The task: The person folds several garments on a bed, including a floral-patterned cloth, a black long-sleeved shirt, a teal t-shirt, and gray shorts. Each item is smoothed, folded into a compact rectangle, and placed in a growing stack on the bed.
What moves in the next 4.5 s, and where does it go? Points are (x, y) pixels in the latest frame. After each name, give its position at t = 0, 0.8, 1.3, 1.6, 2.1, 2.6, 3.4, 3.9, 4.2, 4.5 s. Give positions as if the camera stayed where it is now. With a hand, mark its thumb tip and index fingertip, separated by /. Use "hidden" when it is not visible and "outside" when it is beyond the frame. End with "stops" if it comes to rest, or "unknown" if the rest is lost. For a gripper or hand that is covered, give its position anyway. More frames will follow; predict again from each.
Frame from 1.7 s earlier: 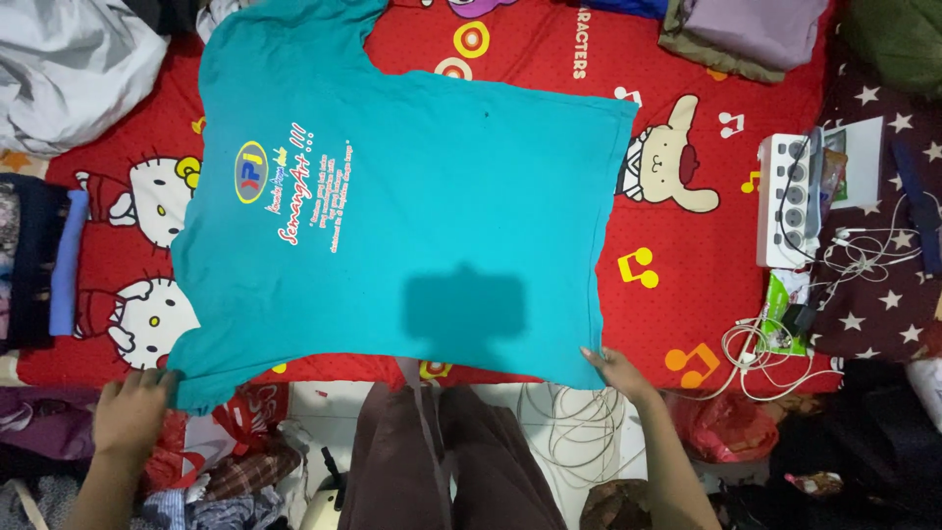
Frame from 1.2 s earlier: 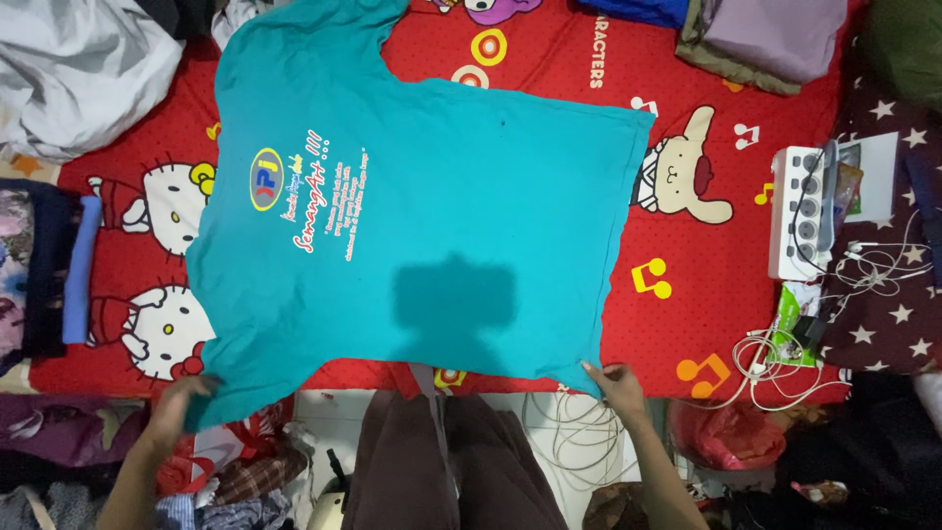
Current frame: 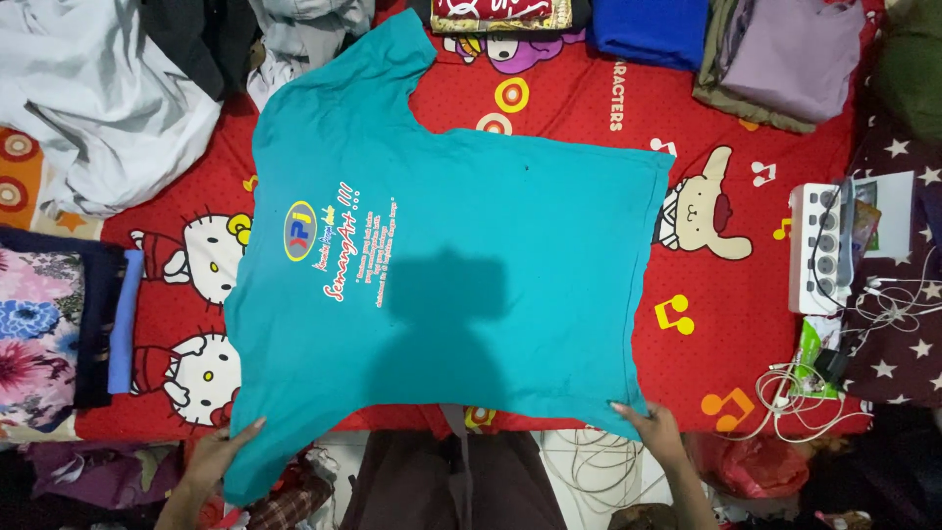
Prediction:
teal t-shirt: (445, 272) (445, 271) (449, 254) (457, 228) (457, 231) (462, 228) (474, 264) (460, 258) (453, 253) (440, 249)
left hand: (258, 425)/(257, 438) (261, 420)/(260, 419) (230, 348)/(229, 349) (226, 204)/(280, 209) (281, 278)/(248, 269) (275, 301)/(262, 308) (261, 343)/(257, 331) (297, 369)/(292, 360) (286, 373)/(285, 366) (269, 366)/(271, 359)
right hand: (617, 409)/(623, 415) (625, 403)/(620, 417) (648, 355)/(644, 369) (679, 276)/(657, 294) (628, 305)/(644, 316) (640, 307)/(663, 313) (562, 259)/(566, 244) (370, 244)/(381, 217) (361, 235)/(383, 210) (356, 188)/(358, 183)

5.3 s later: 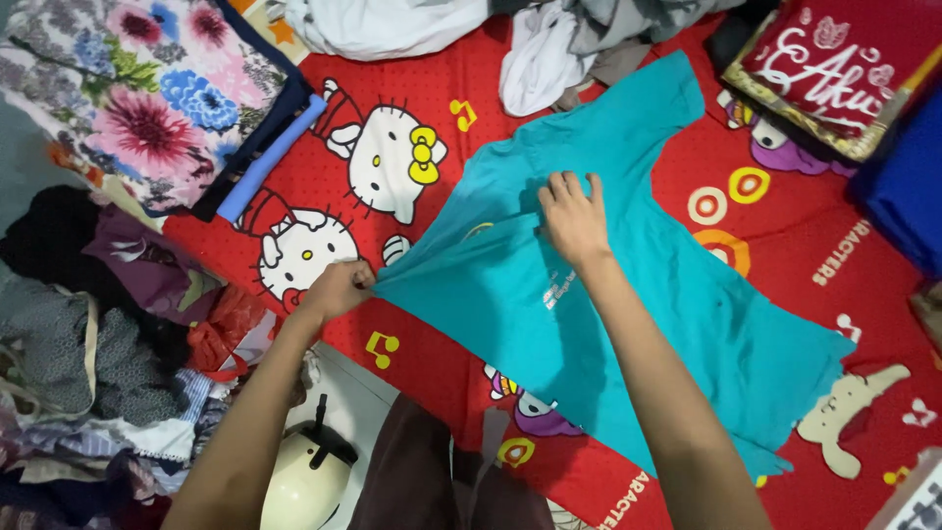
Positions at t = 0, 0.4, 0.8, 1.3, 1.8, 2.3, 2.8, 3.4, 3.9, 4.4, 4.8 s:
teal t-shirt: (603, 291) (601, 307) (599, 307) (596, 305) (597, 296) (613, 307) (591, 303) (601, 346) (556, 340) (577, 341) (596, 342)
left hand: (373, 293)/(371, 285) (371, 291)/(373, 286) (374, 292)/(379, 275) (549, 310)/(571, 292) (529, 368)/(563, 339) (616, 240)/(651, 220) (588, 156)/(576, 160) (526, 261)/(523, 262) (502, 315)/(512, 310) (467, 207)/(496, 172) (446, 207)/(462, 199)
right hand: (551, 207)/(544, 199) (542, 364)/(540, 365) (547, 381)/(556, 373) (575, 317)/(577, 321) (574, 339)/(581, 332) (781, 365)/(788, 350) (815, 348)/(808, 343) (785, 470)/(782, 470) (680, 471)/(678, 468) (565, 269)/(576, 272) (520, 338)/(529, 330)

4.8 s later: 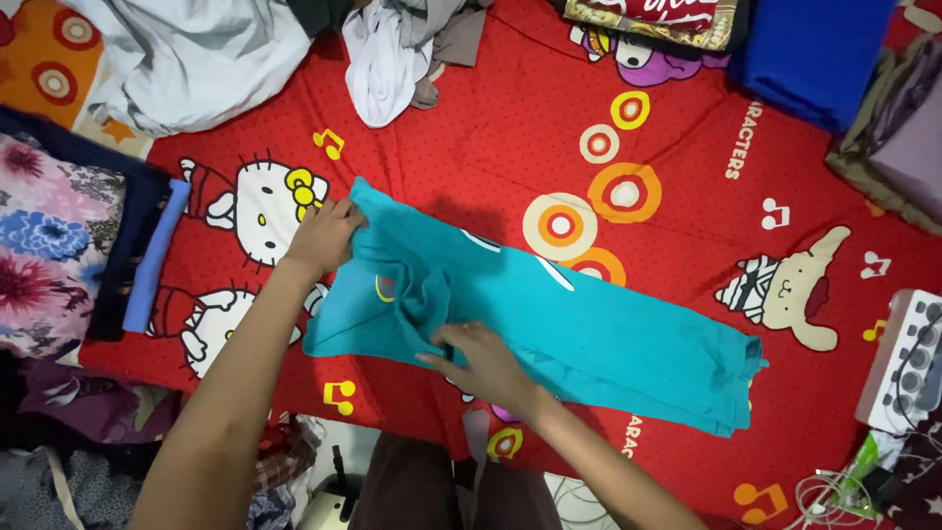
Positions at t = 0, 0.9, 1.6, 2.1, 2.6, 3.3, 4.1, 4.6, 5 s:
teal t-shirt: (527, 321) (527, 329) (522, 324) (526, 325) (526, 326) (544, 332) (529, 331) (545, 330) (536, 326)
left hand: (345, 245)/(359, 230) (346, 233)/(356, 219) (360, 246)/(365, 228) (378, 226)/(376, 214) (355, 217)/(355, 207) (523, 342)/(536, 305) (542, 360)/(546, 305) (545, 358)/(552, 306) (606, 360)/(614, 312)
right hand: (429, 358)/(437, 346) (521, 302)/(565, 245) (498, 281)/(511, 303) (553, 310)/(538, 303) (550, 309)/(557, 296) (683, 347)/(683, 337) (736, 336)/(750, 349) (792, 350)/(788, 358) (735, 379)/(738, 401)

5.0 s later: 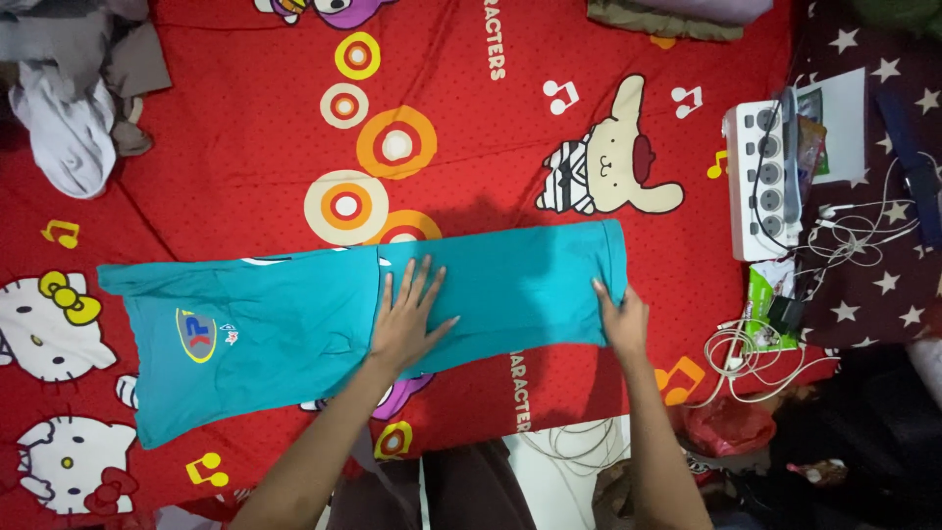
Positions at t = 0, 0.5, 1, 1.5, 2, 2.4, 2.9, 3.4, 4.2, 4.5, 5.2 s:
teal t-shirt: (375, 317) (368, 319) (303, 323) (308, 329) (231, 350) (216, 342) (221, 346) (230, 338) (230, 338) (230, 313) (359, 242)
left hand: (455, 320)/(444, 269) (461, 303)/(463, 277) (387, 280)/(384, 278) (406, 331)/(398, 306) (110, 340)/(177, 334) (165, 358)/(171, 346) (165, 402)/(155, 395) (169, 393)/(163, 396) (57, 428)/(14, 456) (61, 397)/(32, 404) (168, 341)/(150, 331)
right hand: (594, 282)/(606, 300) (561, 296)/(587, 277) (433, 306)/(459, 294) (456, 300)/(480, 287) (147, 404)/(173, 346) (273, 346)/(267, 334) (294, 333)/(290, 321) (297, 334)/(290, 324) (283, 335)/(322, 314) (264, 292)/(271, 253) (348, 342)/(344, 321)

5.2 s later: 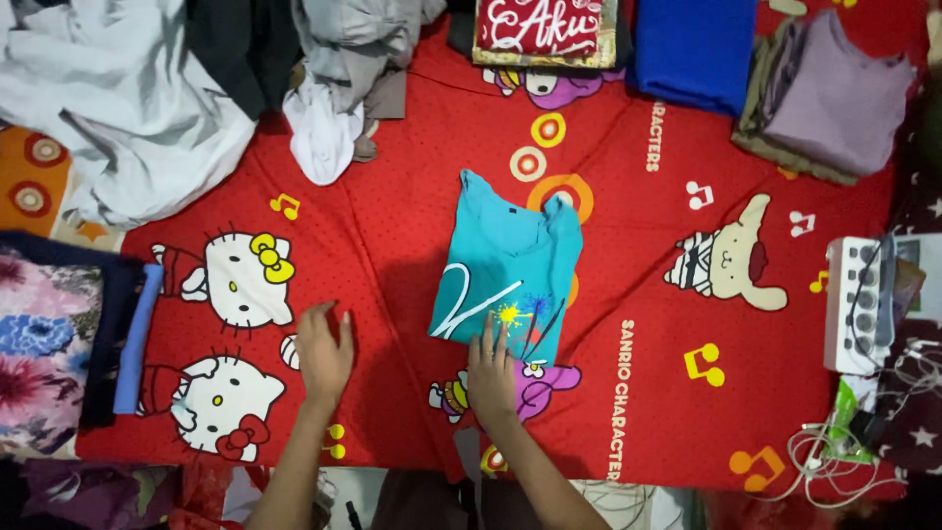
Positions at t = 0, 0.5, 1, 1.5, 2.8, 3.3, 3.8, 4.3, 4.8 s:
teal t-shirt: (508, 272) (496, 282) (507, 281) (508, 279) (508, 272) (502, 270) (521, 164) outside outside
left hand: (348, 314)/(334, 303) (435, 238)/(439, 246) (465, 231)/(454, 229) (473, 209)/(467, 209) (466, 224)/(454, 231) (473, 255)/(464, 259) (469, 156)/(460, 135) outside outside
right hand: (476, 354)/(479, 335) (549, 257)/(569, 252) (586, 251)/(579, 250) (590, 235)/(583, 238) (591, 247)/(588, 253) (535, 285)/(540, 278) (570, 173)/(585, 158) outside outside

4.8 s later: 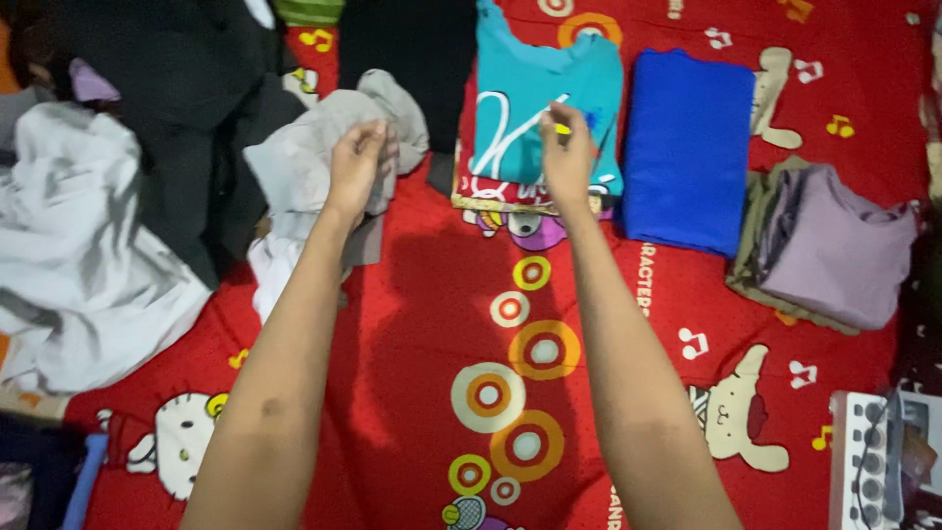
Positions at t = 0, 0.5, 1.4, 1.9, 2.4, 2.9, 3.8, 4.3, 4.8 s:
gray shorts: (321, 159) (381, 160) (434, 288) (479, 350) (522, 373) (519, 325) (519, 409) (522, 383) (570, 394)
left hand: (383, 123)/(388, 126) (243, 227)/(241, 220) (372, 375)/(337, 322) (485, 508)/(436, 433) (398, 421)/(432, 403) (328, 412)/(367, 359) outside outside outside
right hand: (545, 117)/(551, 103) (306, 235)/(304, 156) (485, 420)/(464, 402) (571, 458)/(548, 441) (643, 510)/(661, 463) (899, 516)/(907, 468) outside outside outside

